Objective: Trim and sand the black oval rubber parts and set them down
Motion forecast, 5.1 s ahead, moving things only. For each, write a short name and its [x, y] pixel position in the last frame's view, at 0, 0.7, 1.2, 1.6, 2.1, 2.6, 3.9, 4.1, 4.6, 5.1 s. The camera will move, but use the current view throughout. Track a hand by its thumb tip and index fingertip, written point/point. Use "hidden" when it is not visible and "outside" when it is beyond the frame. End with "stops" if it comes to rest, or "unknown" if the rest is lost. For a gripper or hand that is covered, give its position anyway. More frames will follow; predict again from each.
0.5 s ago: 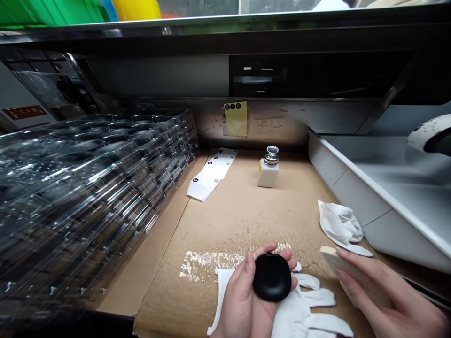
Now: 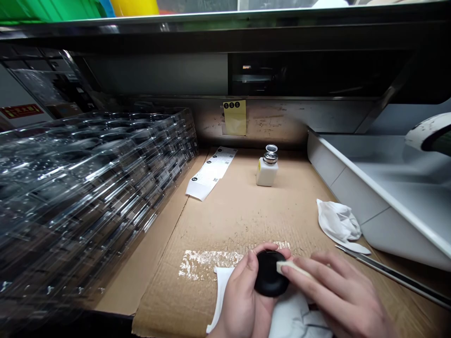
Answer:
cream half-round sanding pad: [296, 272] [289, 258] [286, 256] [285, 258] [284, 259] [306, 292] [263, 260] [270, 300] [260, 251] [289, 295]
left hand: [252, 250]/[274, 248] [255, 249]/[275, 248] [254, 250]/[274, 247] [252, 248]/[273, 247] [254, 249]/[273, 247] [251, 248]/[272, 246] [245, 247]/[273, 248] [241, 246]/[274, 249] [247, 247]/[272, 245] [237, 247]/[271, 246]
right hand: [308, 295]/[285, 269] [302, 272]/[279, 256] [303, 272]/[280, 254] unknown

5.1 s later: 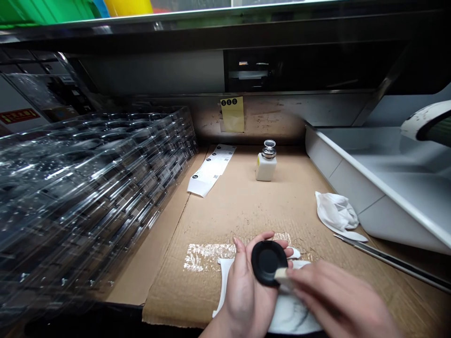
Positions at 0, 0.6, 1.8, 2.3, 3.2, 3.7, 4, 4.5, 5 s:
black oval rubber part: [269, 263] [269, 262] [266, 264] [265, 268] [264, 276] [268, 267] [269, 267] [266, 264] [266, 265]
cream half-round sanding pad: [288, 279] [287, 285] [321, 264] stops
white wiping glove: [338, 213] [338, 213] [319, 210] [285, 170] [247, 258] [271, 233] [262, 242] [299, 169] [307, 194]
right hand: [301, 293]/[287, 278] [300, 293]/[286, 282] [310, 191]/[315, 190] [268, 148]/[271, 147] [249, 255]/[256, 263] [279, 231]/[281, 237] [267, 238]/[274, 249] [309, 172]/[303, 178] [355, 236]/[339, 227]

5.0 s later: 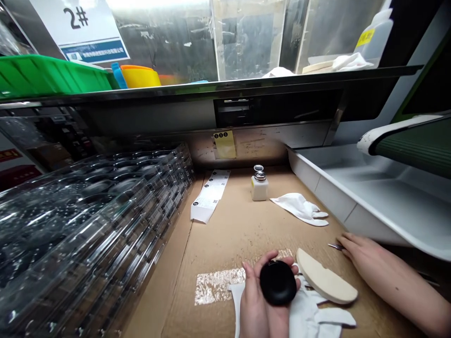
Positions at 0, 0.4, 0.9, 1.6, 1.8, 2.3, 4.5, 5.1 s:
cream half-round sanding pad: [325, 278] [318, 278] [290, 285] [269, 279] [267, 279] [272, 270] hidden [297, 293]
left hand: [247, 260]/[275, 255] [246, 263]/[276, 257] [249, 262]/[277, 257] [248, 261]/[276, 261] [246, 262]/[275, 262] [249, 260]/[276, 256] [260, 261]/[281, 257] [262, 261]/[283, 259]
right hand: [349, 243]/[335, 236] [316, 293]/[303, 262] [302, 287]/[288, 267] [284, 285]/[267, 274] [284, 288]/[266, 275] [290, 284]/[275, 266] unknown

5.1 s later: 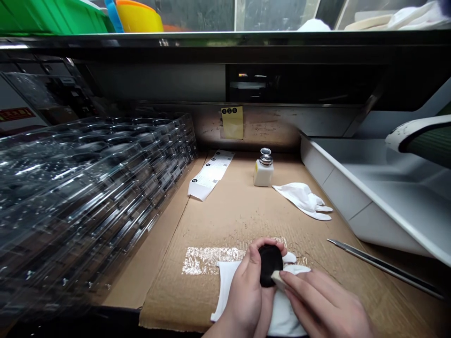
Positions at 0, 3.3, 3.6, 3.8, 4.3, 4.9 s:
black oval rubber part: [271, 265] [219, 228] stops
cream half-round sanding pad: [282, 280] [335, 250] [306, 252] [287, 253] [301, 282] [280, 292]
left hand: [250, 243]/[273, 245] [257, 240]/[274, 238] [259, 242]/[276, 240] [259, 242]/[274, 238] [260, 242]/[276, 237] [247, 241]/[278, 240]
right hand: [290, 292]/[276, 278] [344, 265]/[324, 245] unknown

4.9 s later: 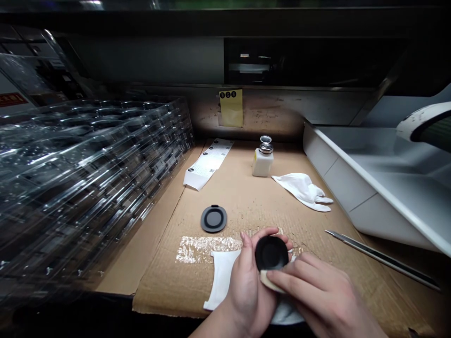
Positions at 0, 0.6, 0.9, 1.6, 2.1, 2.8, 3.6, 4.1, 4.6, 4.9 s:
black oval rubber part: [271, 256] [267, 259] [272, 257] [276, 259] [275, 258] [275, 256] [273, 258] [273, 260] [265, 251] [263, 251]
cream half-round sanding pad: [273, 283] [260, 228] [321, 253] [296, 257] [281, 273] [293, 253] [344, 274] stops
slim metal utility knife: [383, 257] [383, 257] [383, 257] [383, 257] [383, 257] [383, 257] [383, 257] [360, 244] [279, 248] [273, 248]
left hand: [242, 233]/[274, 232] [251, 233]/[276, 231] [244, 233]/[273, 230] [252, 236]/[283, 238] [251, 237]/[282, 240] [253, 233]/[280, 238] [249, 234]/[272, 229] [250, 233]/[274, 230] [249, 236]/[259, 224] [248, 237]/[257, 228]
right hand: [289, 287]/[269, 276] [274, 245]/[264, 229] [307, 247]/[307, 230] [316, 272]/[294, 256] [297, 293]/[280, 273] [305, 274]/[287, 252] [353, 244]/[341, 233] [347, 254]/[340, 232] [286, 263]/[275, 241] [280, 259]/[270, 240]

